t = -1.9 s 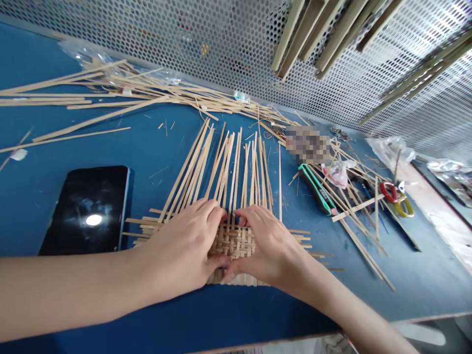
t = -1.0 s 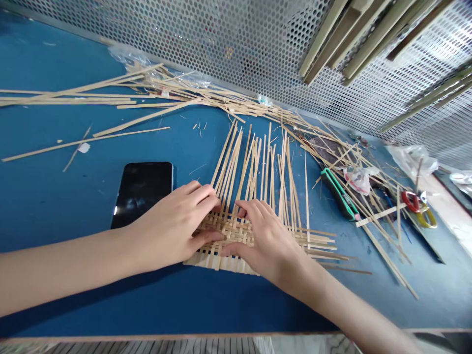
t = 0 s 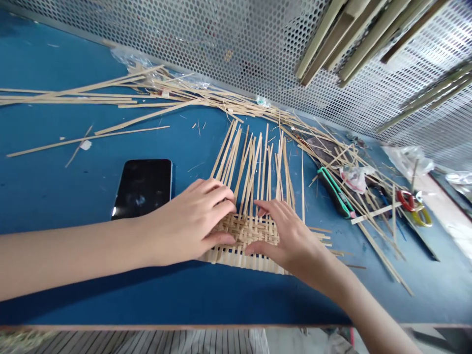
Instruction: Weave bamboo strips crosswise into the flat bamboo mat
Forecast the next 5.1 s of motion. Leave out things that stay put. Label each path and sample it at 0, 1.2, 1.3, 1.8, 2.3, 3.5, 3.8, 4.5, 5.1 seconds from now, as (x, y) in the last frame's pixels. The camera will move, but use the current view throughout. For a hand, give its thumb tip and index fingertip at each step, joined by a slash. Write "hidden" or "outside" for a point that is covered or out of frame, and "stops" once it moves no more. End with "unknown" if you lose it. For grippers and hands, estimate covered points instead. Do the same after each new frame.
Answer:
left hand: (236, 239)/(231, 217) (246, 238)/(238, 220) (243, 229)/(238, 220) (233, 221)/(237, 218) (237, 221)/(239, 223) (256, 232)/(254, 225) (249, 232)/(254, 226) (278, 252)/(272, 224) (271, 238)/(273, 224)
right hand: (243, 246)/(252, 207) (255, 225)/(252, 203) (260, 224)/(257, 200) (246, 229)/(248, 204) (249, 228)/(246, 207) (256, 237)/(262, 215) (257, 235)/(260, 217) (281, 248)/(288, 208) (280, 243)/(286, 219)

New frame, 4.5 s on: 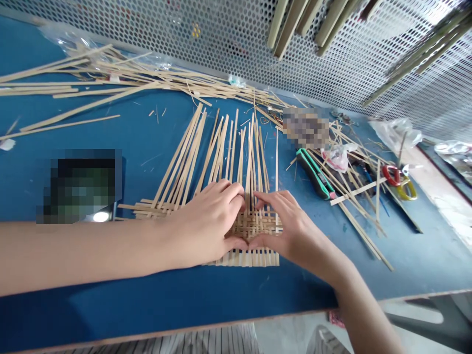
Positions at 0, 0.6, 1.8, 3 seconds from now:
left hand: (245, 245)/(239, 215) (239, 231)/(241, 216) (254, 230)/(253, 219) (178, 215)/(174, 196)
right hand: (248, 240)/(252, 197) (250, 235)/(253, 208) (267, 224)/(262, 204) (244, 252)/(253, 201)

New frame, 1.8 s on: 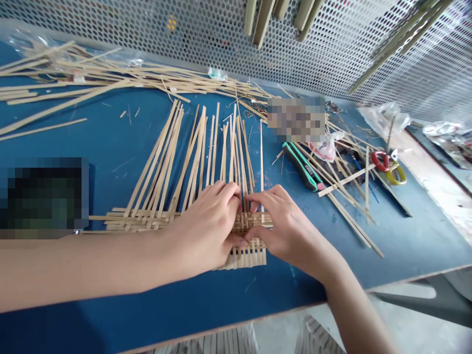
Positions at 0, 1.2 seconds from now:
left hand: (239, 231)/(236, 219) (144, 225)/(145, 203)
right hand: (251, 223)/(244, 203) (227, 255)/(234, 201)

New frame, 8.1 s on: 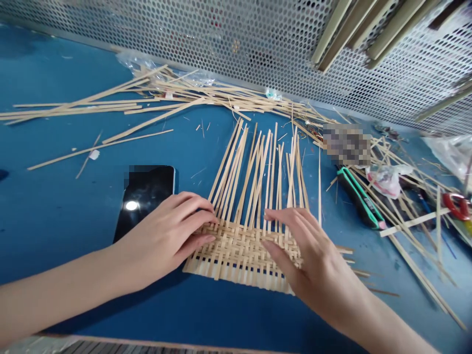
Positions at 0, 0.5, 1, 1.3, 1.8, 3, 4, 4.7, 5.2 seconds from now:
left hand: (213, 234)/(216, 225) (209, 228)/(210, 224) (209, 228)/(209, 226) (207, 229)/(212, 225) (207, 228)/(213, 223) (191, 205)/(186, 218) (205, 221)/(206, 225) (209, 222)/(212, 227) (211, 224)/(219, 225)
right hand: (268, 238)/(263, 218) (223, 238)/(218, 212) (224, 237)/(224, 211) (222, 237)/(224, 211) (219, 240)/(222, 215) (236, 226)/(227, 215) (222, 237)/(214, 227) (225, 214)/(219, 220) (278, 217)/(271, 209)

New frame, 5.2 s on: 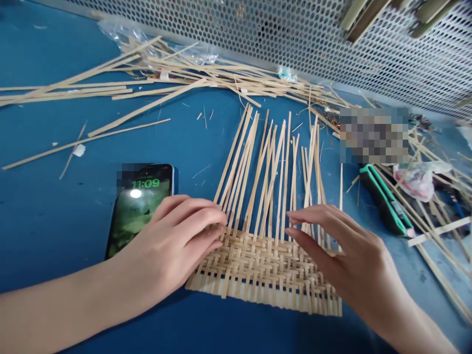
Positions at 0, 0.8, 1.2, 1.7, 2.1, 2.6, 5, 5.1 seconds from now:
woven bamboo mat: (257, 261) (261, 250) (260, 253) (260, 249) stops
left hand: (218, 237)/(226, 237) (220, 223)/(224, 230) (217, 229)/(221, 237) (219, 227)/(223, 233) (220, 234)/(223, 236) (213, 229)/(214, 238) (219, 256)/(218, 229) (219, 253)/(218, 228)
right hand: (297, 230)/(289, 222) (282, 246)/(266, 239) (269, 257)/(252, 242) (255, 251)/(251, 242) (266, 247)/(255, 240) (237, 218)/(229, 224) (256, 237)/(248, 242) (254, 236)/(248, 243)

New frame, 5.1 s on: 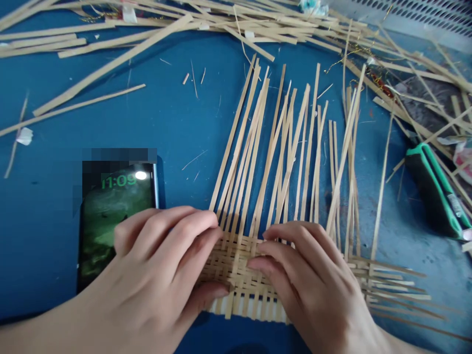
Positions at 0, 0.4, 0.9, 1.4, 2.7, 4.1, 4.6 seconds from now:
woven bamboo mat: (269, 267) (269, 266) (268, 266) (269, 264) (269, 274) hidden (292, 297)
left hand: (220, 274)/(217, 237) (223, 270)/(219, 242) (209, 280)/(215, 258) (225, 264)/(227, 242) (195, 252)/(213, 251) unknown
right hand: (265, 254)/(257, 256) (265, 259)/(260, 257) (269, 259)/(257, 256) (243, 281)/(243, 234) (274, 254)/(261, 240) (340, 235)/(330, 244) (361, 231)/(363, 216)

